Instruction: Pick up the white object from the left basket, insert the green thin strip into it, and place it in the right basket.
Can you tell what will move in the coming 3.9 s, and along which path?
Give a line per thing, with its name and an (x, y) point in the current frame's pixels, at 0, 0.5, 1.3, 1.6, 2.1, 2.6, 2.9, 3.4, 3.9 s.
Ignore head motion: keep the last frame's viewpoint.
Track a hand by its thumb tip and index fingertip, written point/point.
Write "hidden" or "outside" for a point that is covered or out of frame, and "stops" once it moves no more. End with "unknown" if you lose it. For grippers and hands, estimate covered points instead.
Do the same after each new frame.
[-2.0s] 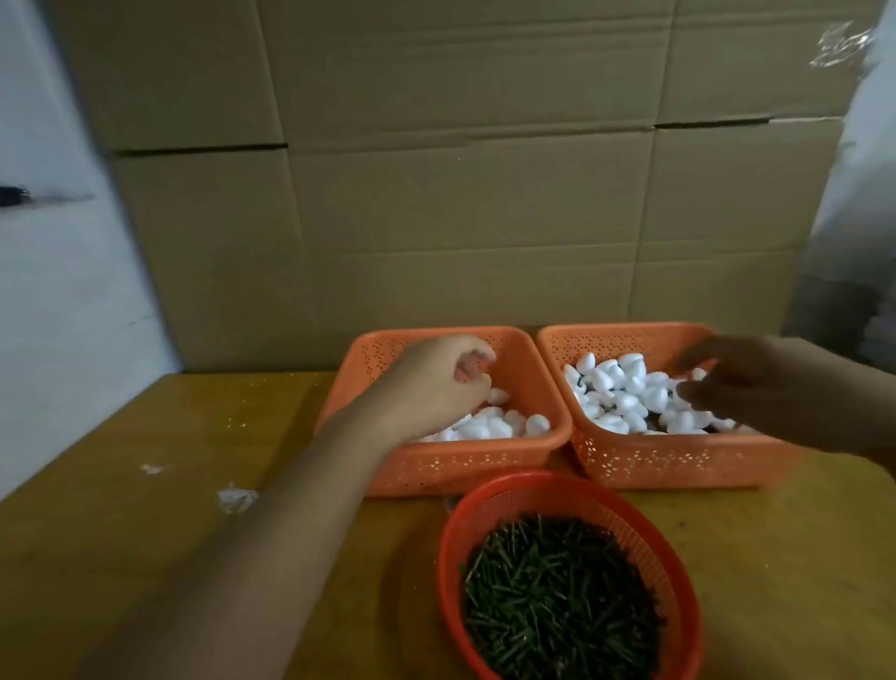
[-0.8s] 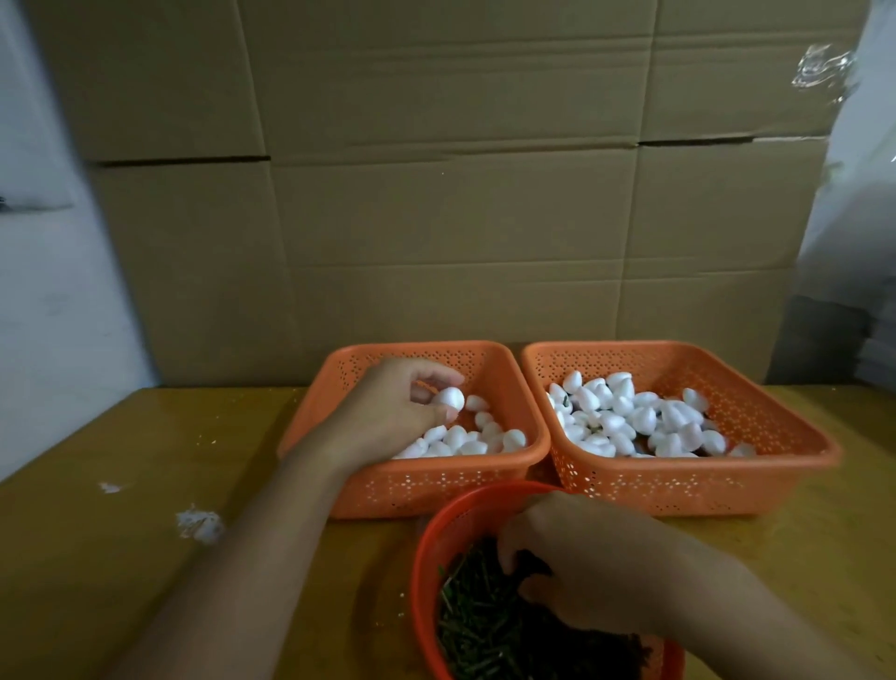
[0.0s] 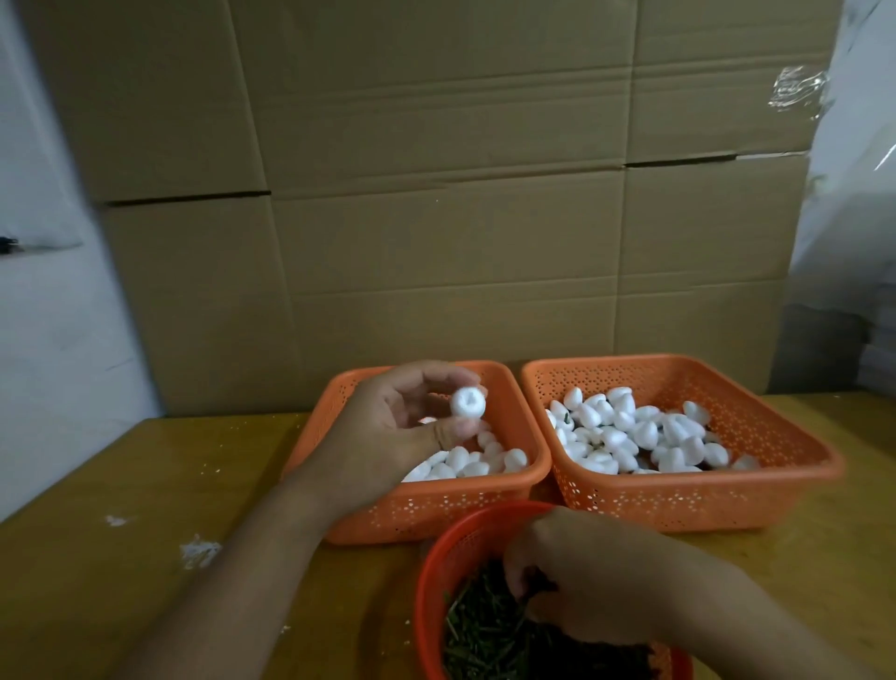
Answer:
white foam bud: (468, 402) (452, 379) (452, 399) (448, 392) (441, 392) (451, 390) (478, 404) (486, 409) (490, 415)
thin green stem: hidden hidden hidden (508, 514) (497, 530) (501, 478) (524, 399) (527, 402) (522, 411)
left hand: (481, 419)/(484, 381) (442, 353)/(464, 378) (453, 405)/(464, 385) (450, 384)/(469, 382) (440, 383)/(453, 388) (440, 388)/(461, 384) (467, 408)/(474, 390) (474, 418)/(479, 393) (485, 422)/(487, 397)
right hand: (518, 595)/(498, 587) (516, 597)/(499, 590) (516, 566)/(502, 567) (502, 527)/(496, 527) (510, 525)/(498, 530) (509, 467)/(504, 481) (550, 400)/(534, 399) (547, 398)/(534, 410) (539, 406)/(527, 420)

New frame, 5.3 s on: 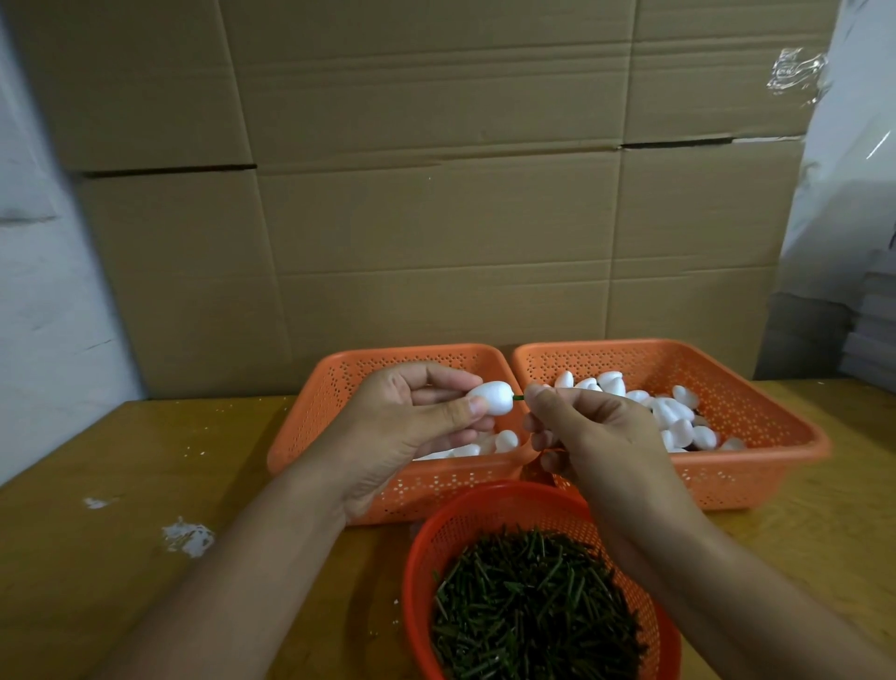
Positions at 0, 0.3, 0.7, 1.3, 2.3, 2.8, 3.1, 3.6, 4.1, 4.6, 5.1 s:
white foam bud: (491, 398) (491, 404) (490, 406) (493, 388) (489, 399) (564, 336) (645, 381) hidden hidden hidden hidden
thin green stem: (519, 398) (517, 401) (516, 403) (493, 418) (491, 431) (582, 357) hidden hidden hidden hidden hidden
left hand: (490, 404)/(490, 384) (486, 411)/(483, 392) (486, 409)/(484, 391) (485, 394)/(489, 372) (487, 402)/(505, 388) (421, 364)/(427, 349) (396, 416)/(399, 432) (440, 435)/(368, 468) (443, 446)/(382, 474) (422, 430)/(381, 471) (391, 444)/(409, 463)
right hand: (527, 384)/(519, 423) (523, 386)/(517, 427) (519, 390)/(516, 426) (486, 429)/(478, 434) (482, 436)/(480, 464) (581, 368)/(580, 370) (653, 376)/(650, 387) (572, 390)/(559, 411) (508, 555)/(484, 515) (501, 572)/(475, 523) (500, 569)/(474, 521)

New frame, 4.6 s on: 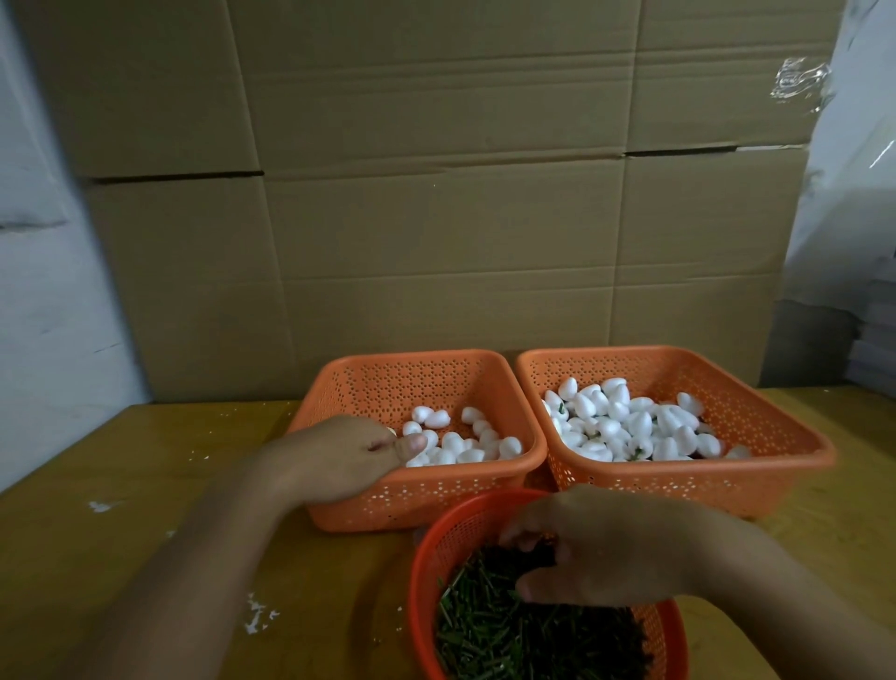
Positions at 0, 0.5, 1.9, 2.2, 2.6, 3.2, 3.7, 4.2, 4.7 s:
white foam bud: hidden hidden (437, 421) (429, 397) (445, 415) (437, 416) (464, 394) (467, 404) (457, 399)
left hand: (426, 436)/(385, 477) (395, 450)/(413, 469) (446, 418)/(466, 396) (426, 347)/(464, 397) (456, 382)/(457, 426) (462, 451)/(483, 405) (478, 384)/(476, 407) (477, 386)/(479, 412) (472, 404)/(477, 382)
right hand: (505, 580)/(479, 530) (504, 577)/(479, 528) (503, 573)/(479, 527) (503, 572)/(479, 528) (504, 574)/(479, 525) (504, 573)/(478, 526) (513, 592)/(479, 532) (519, 543)/(500, 546) (527, 542)/(506, 551)

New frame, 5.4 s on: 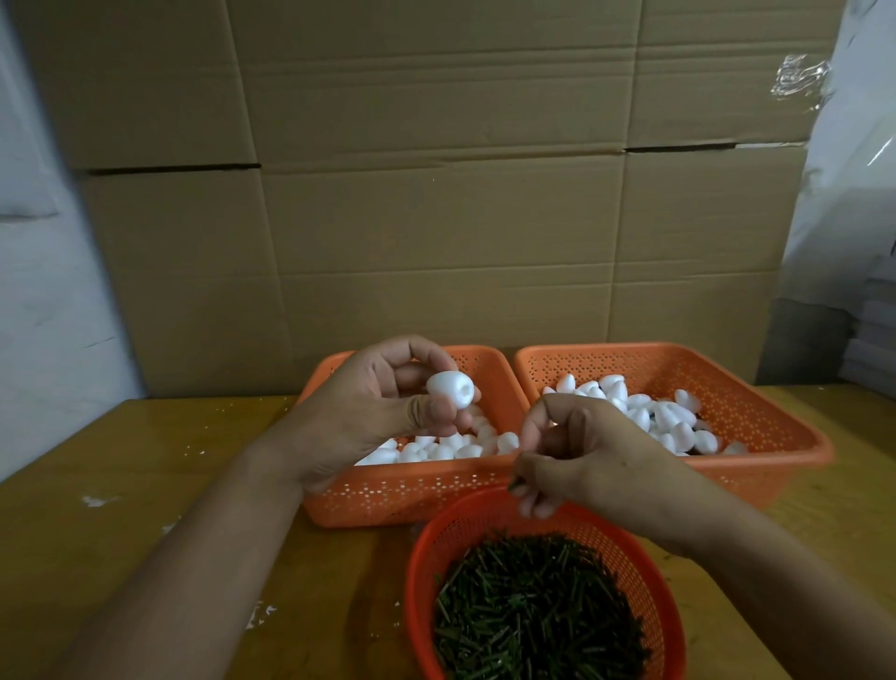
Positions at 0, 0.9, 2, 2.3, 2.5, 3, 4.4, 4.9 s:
white foam bud: (451, 390) (453, 384) (470, 404) (473, 406) (476, 411) (484, 411) (498, 390) (495, 397)
thin green stem: (515, 482) (501, 462) (512, 394) (503, 403) (505, 406) (509, 404) hidden hidden
left hand: (468, 403)/(464, 372) (466, 379)/(478, 372) (489, 436)/(484, 393) (494, 439)/(489, 394) (500, 444)/(493, 401) (509, 436)/(499, 402) (511, 407)/(501, 381) (495, 401)/(508, 390)
right hand: (514, 466)/(519, 463) (521, 457)/(504, 461) (539, 389)/(533, 401) (522, 396)/(524, 408) (523, 395)/(522, 406) (526, 404)/(519, 415) (494, 423)/(493, 443) (491, 431)/(486, 461)

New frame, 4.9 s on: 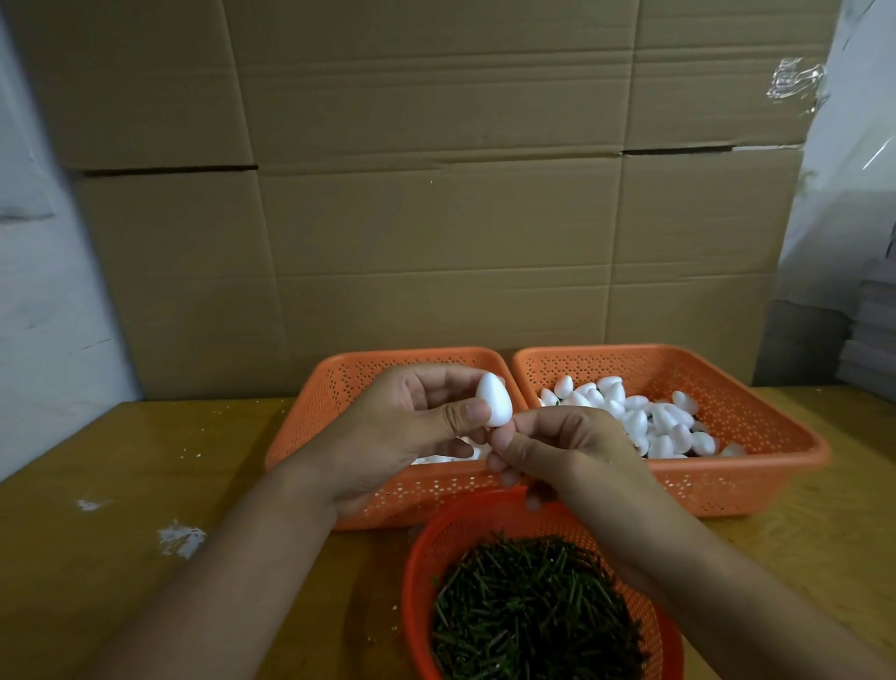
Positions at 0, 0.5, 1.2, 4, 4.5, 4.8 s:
white foam bud: (493, 400) (502, 382) (498, 388) hidden hidden hidden
left hand: (492, 403)/(506, 392) (499, 402)/(502, 372) (487, 398)/(501, 382) (448, 361)/(474, 368) (439, 354)/(469, 374) (447, 353)/(460, 381)
right hand: (489, 433)/(484, 463) (494, 417)/(496, 438) (495, 422)/(487, 442) (520, 625)/(479, 566) (507, 622)/(469, 568) (507, 623)/(469, 567)

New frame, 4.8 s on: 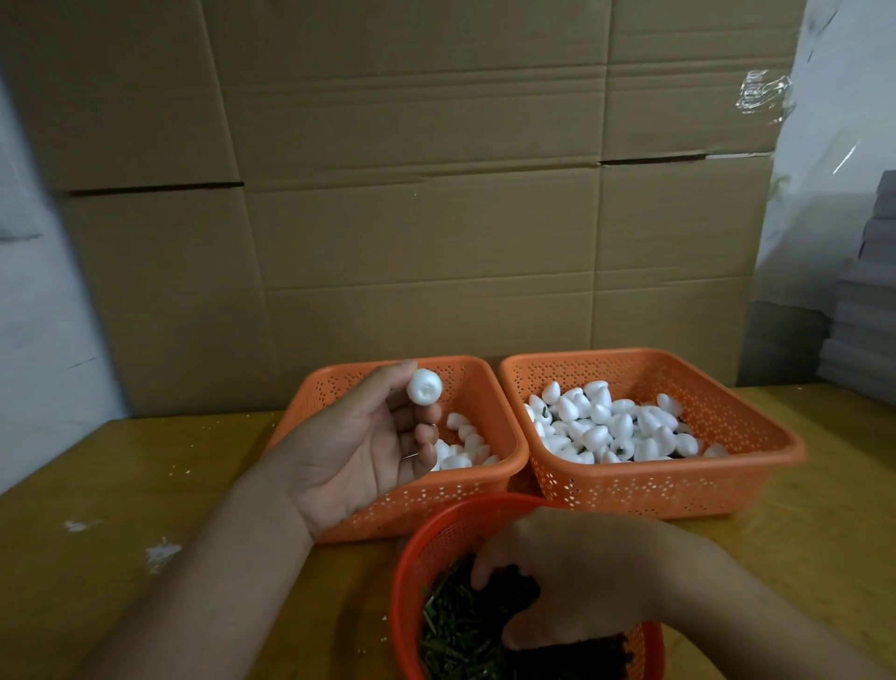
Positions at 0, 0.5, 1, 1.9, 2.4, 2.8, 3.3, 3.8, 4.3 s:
white foam bud: (424, 387) (449, 412) (443, 396) (430, 384) (446, 392) (439, 387) (451, 400) (452, 402) (457, 405)
thin green stem: hidden hidden hidden hidden hidden hidden (524, 404) (508, 389) (492, 400)
left hand: (428, 364)/(442, 391) (461, 431)/(463, 391) (443, 378)/(461, 398) (421, 356)/(444, 390) (440, 398)/(466, 376) (432, 378)/(462, 388) (451, 410)/(465, 379) (453, 414)/(463, 382) (461, 421)/(467, 381)
right hand: (494, 629)/(457, 574) (492, 628)/(454, 569) (491, 620)/(453, 569) (487, 566)/(465, 546) (522, 561)/(474, 568) (497, 544)/(467, 548) (516, 405)/(500, 412) (525, 397)/(509, 389) (510, 399)/(502, 401)

